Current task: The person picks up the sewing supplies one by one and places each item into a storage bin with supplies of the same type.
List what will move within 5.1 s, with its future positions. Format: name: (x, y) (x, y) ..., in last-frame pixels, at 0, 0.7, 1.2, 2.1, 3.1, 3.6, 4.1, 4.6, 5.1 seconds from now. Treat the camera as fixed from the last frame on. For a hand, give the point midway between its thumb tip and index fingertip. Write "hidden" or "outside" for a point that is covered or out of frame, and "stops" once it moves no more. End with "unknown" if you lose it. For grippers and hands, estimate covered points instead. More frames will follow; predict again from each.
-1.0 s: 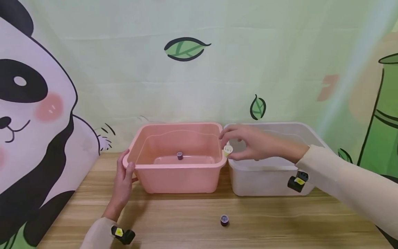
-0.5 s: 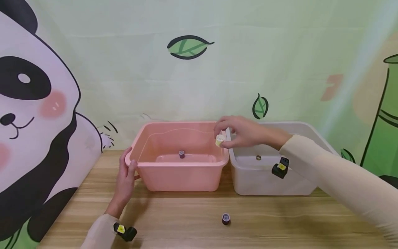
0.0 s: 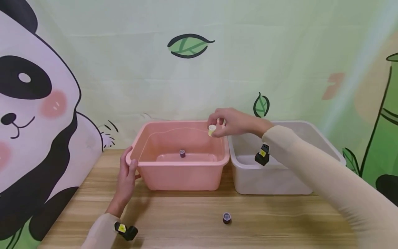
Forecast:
yellow thread spool: (212, 130) (198, 124) (193, 123) (195, 146) (188, 156) stops
right hand: (207, 132) (195, 128) (191, 126) (187, 124) (187, 124) (187, 124) (194, 132) (199, 143) (204, 160)

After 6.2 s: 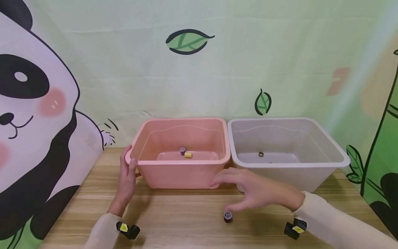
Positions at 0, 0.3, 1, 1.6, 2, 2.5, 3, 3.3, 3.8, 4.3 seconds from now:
right hand: (213, 192) (215, 198) (219, 205) (223, 211) stops

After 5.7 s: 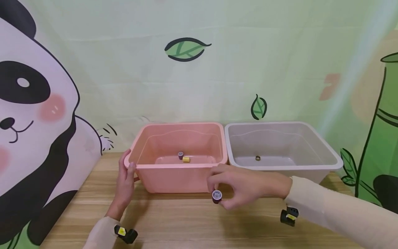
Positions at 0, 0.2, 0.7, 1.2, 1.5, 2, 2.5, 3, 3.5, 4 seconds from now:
dark purple thread spool: (216, 197) (215, 191) (211, 178) (207, 163) (204, 155) (203, 140) (197, 130) (191, 125) stops
right hand: (214, 194) (213, 190) (207, 177) (204, 163) (202, 156) (199, 141) (195, 133) (189, 129) stops

